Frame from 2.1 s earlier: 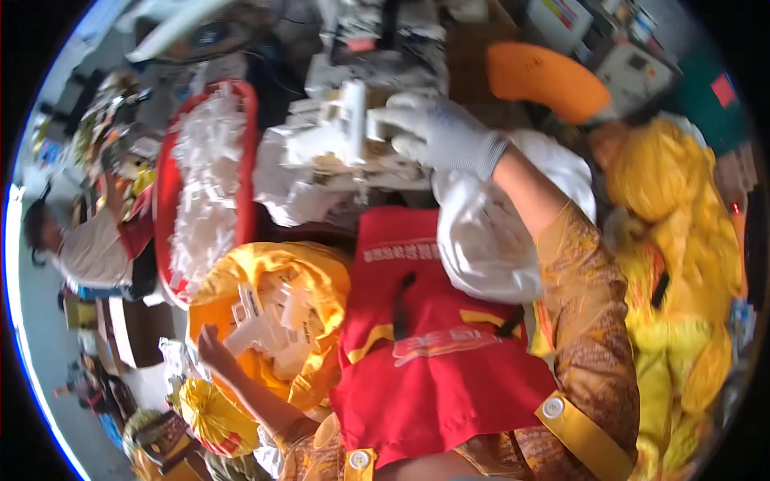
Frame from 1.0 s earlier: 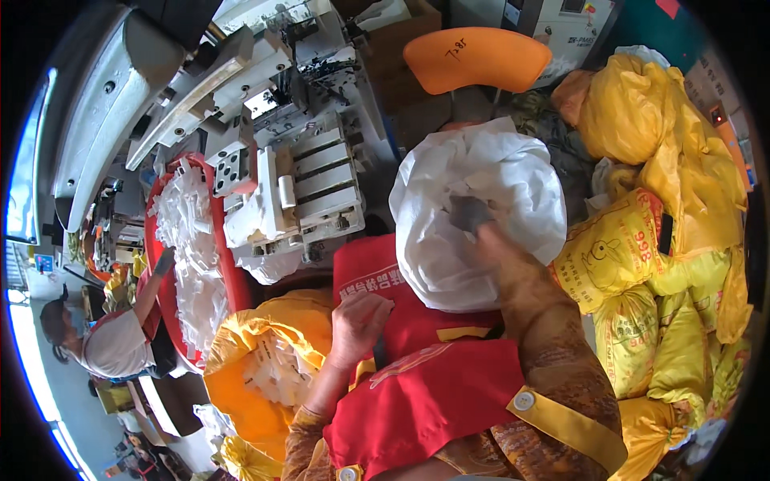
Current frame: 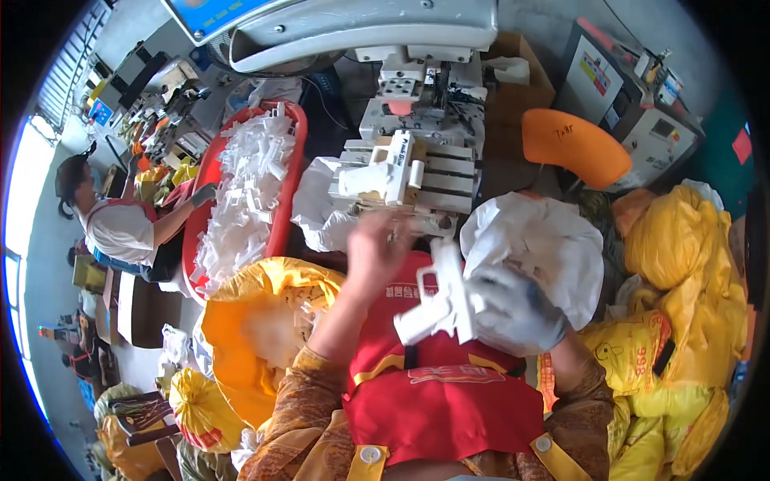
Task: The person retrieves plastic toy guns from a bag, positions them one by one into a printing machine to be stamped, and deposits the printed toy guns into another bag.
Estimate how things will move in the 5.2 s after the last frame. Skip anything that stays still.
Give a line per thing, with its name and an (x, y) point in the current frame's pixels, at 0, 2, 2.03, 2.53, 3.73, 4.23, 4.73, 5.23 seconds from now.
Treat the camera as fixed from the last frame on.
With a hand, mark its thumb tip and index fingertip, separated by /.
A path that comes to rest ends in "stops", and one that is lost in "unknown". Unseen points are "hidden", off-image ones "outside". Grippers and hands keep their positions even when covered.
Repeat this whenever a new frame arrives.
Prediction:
white plastic toy gun: (443, 298) (384, 175) stops
white woven sack: (534, 259) (534, 259) (534, 259) (534, 259) (534, 259) (528, 270) (507, 262) (516, 265)
left hand: (403, 226)/(402, 216) (400, 288)/(400, 286) (400, 290)/(399, 288) (444, 293)/(443, 290) (365, 170)/(361, 164) (490, 341)/(509, 316) (438, 309)/(439, 281) (445, 299)/(443, 293)
right hand: (484, 311)/(473, 281) (530, 290)/(532, 284) (528, 290)/(530, 286) (536, 285)/(534, 278) (506, 280)/(509, 272) (482, 292)/(483, 283) (462, 288)/(465, 287) (461, 265)/(465, 247)

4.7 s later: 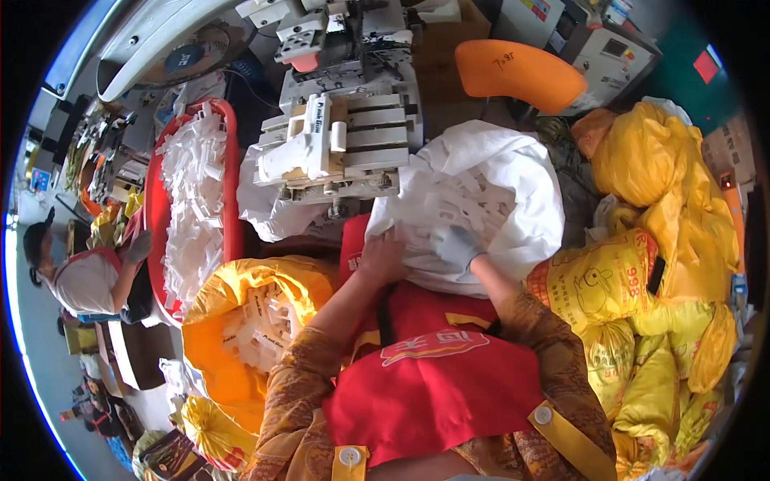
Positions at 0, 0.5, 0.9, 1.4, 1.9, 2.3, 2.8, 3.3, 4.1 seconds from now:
white plastic toy gun: (302, 144) (302, 144) (302, 144) (302, 144) (302, 144) (302, 144) (284, 130) (224, 288) hidden
white plastic toy gun: hidden hidden hidden (468, 212) (437, 233) (417, 241) (403, 122) (302, 143) (300, 150)
white woven sack: (469, 207) (481, 207) (487, 208) (476, 212) stops
left hand: (407, 271)/(401, 241) (413, 258)/(410, 252) (421, 256)/(416, 256) (410, 276)/(405, 260) (378, 252)/(378, 219) (384, 261)/(397, 236) (254, 125)/(257, 137) (200, 301)/(212, 299) (283, 284)/(284, 279)
right hand: (427, 243)/(430, 242) (424, 217)/(424, 198) (454, 210)/(461, 199) (487, 238)/(489, 210) (476, 256)/(467, 216) (468, 257)/(452, 224) (451, 154)/(443, 118) (355, 140)/(325, 122) (480, 210)/(485, 205)

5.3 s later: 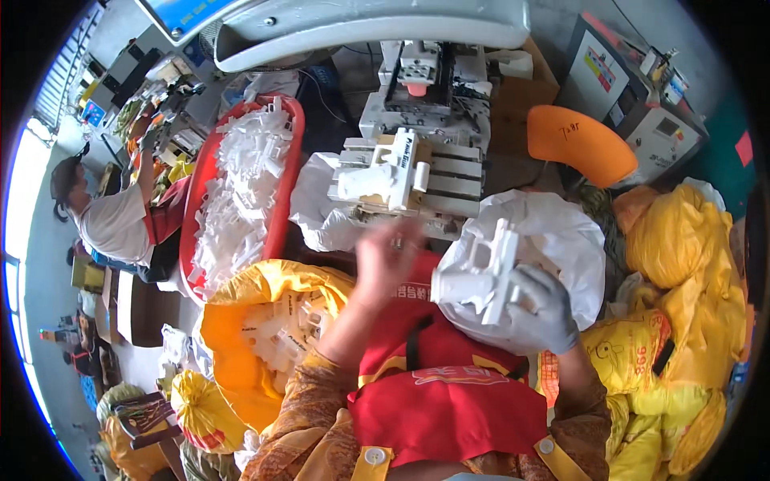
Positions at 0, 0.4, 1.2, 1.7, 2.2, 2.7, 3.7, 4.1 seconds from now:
white plastic toy gun: (385, 176) (357, 151) (284, 338) hidden hidden hidden hidden hidden
white plastic toy gun: (484, 277) (456, 165) (385, 177) (385, 177) (385, 177) (385, 177) (309, 178) (269, 331)
white plastic toy gun: hidden hidden hidden hidden hidden (471, 284) (395, 166) (387, 175)
left hand: (417, 237)/(418, 223) (314, 146)/(315, 154) (226, 333)/(229, 334) (346, 311)/(347, 305) (504, 296)/(514, 264) (472, 287)/(479, 272) (267, 178)/(280, 181) (219, 318)/(227, 318)
right hand: (511, 306)/(514, 272) (490, 201)/(494, 169) (508, 221)/(501, 215) (508, 256)/(514, 249) (526, 262)/(522, 250) (508, 300)/(498, 271) (447, 187)/(441, 154) (464, 216)/(455, 197)

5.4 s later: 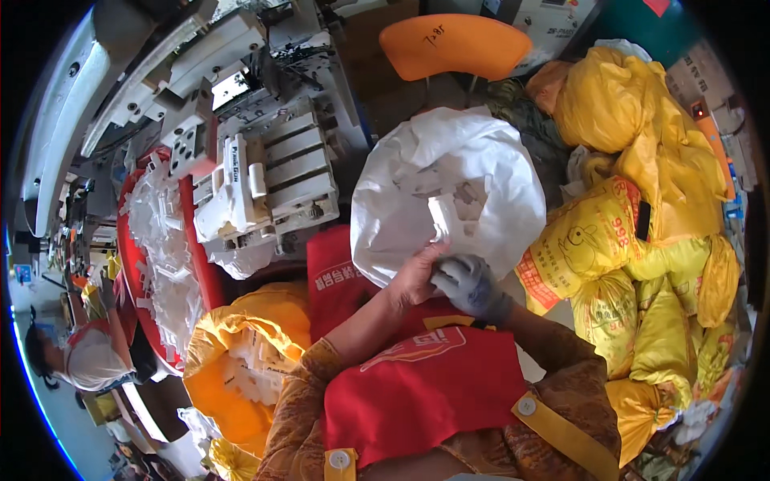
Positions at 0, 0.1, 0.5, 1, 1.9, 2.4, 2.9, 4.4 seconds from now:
white plastic toy gun: (231, 195) (231, 195) (231, 195) (234, 188) (255, 374) hidden hidden hidden
white plastic toy gun: (448, 226) (434, 227) (402, 224) (334, 145) (231, 196) (231, 196) (231, 196) (196, 347)
white plastic toy gun: hidden hidden hidden hidden hidden hidden (436, 251) (227, 200)
left hand: (443, 237)/(457, 240) (431, 243)/(445, 238) (383, 246)/(408, 225) (213, 192)/(214, 191) (223, 357)/(225, 355) (285, 324)/(286, 319) (412, 232)/(421, 228) (181, 367)/(189, 359)
right hand: (444, 286)/(434, 276) (442, 296)/(432, 285) (429, 261)/(429, 229) (381, 185)/(373, 145) (428, 193)/(427, 198) (444, 185)/(442, 180) (443, 289)/(437, 276) (271, 190)/(240, 177)

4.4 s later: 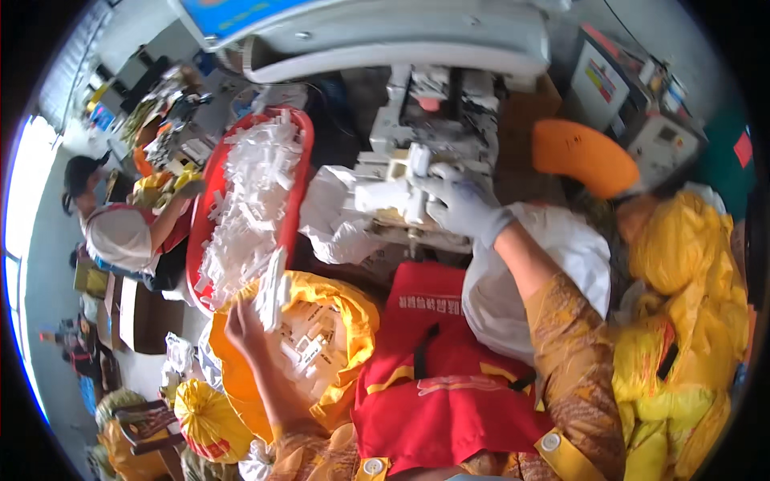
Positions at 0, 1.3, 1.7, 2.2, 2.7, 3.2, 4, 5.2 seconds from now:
white plastic toy gun: (401, 190) (404, 192) (404, 192) (409, 180) (264, 307) hidden hidden hidden
white plastic toy gun: hidden (530, 290) (482, 313) (499, 180) (397, 188) (385, 189) (385, 189) (372, 183)
white plastic toy gun: hidden hidden hidden hidden hidden hidden (517, 294) (486, 184)
left hand: (241, 300)/(251, 297) (522, 315)/(522, 292) (479, 313)/(489, 297) (375, 164)/(372, 175) (231, 310)/(239, 309) (339, 288)/(342, 286) (494, 299)/(495, 287) (340, 174)/(336, 186)
right hand: (434, 203)/(415, 179) (530, 269)/(523, 260) (519, 333)/(508, 304) (525, 215)/(527, 186) (437, 205)/(421, 182) (531, 284)/(532, 279) (541, 304)/(536, 285) (509, 214)/(513, 185)

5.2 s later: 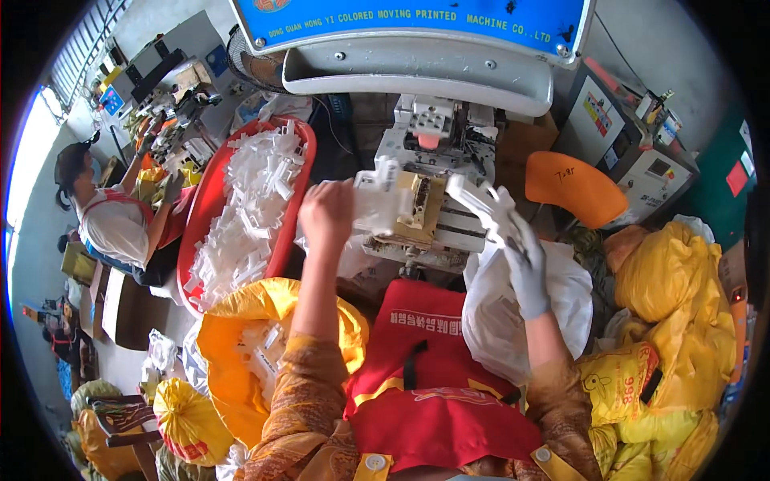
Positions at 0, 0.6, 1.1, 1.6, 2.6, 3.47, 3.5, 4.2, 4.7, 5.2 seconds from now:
white plastic toy gun: (375, 201) (279, 355) hidden hidden hidden hidden hidden hidden hidden hidden
white plastic toy gun: (484, 209) (401, 209) (401, 209) (401, 209) (401, 209) (337, 208) (322, 221) (302, 364) hidden hidden
white plastic toy gun: hidden hidden hidden (537, 299) (480, 295) (419, 193) (406, 197) (403, 209) stops
open orange-yellow sack: (277, 355) (277, 355) (277, 355) (277, 355) (277, 355) (277, 355) (277, 355) (274, 361) (281, 359) (295, 361)
left hand: (346, 190)/(341, 200) (233, 328)/(236, 328) (382, 316)/(385, 312) (520, 352)/(520, 301) (474, 345)/(471, 292) (300, 217)/(299, 214) (288, 234)/(288, 230) (237, 400)/(210, 401) (211, 408)/(212, 408) (449, 362)/(455, 344)
right hand: (502, 239)/(507, 212) (509, 264)/(499, 264) (508, 315)/(508, 312) (547, 300)/(546, 293) (471, 333)/(491, 296) (460, 219)/(451, 183) (451, 220)/(439, 187) (327, 319)/(332, 306) (367, 313)/(358, 294) (559, 325)/(583, 305)

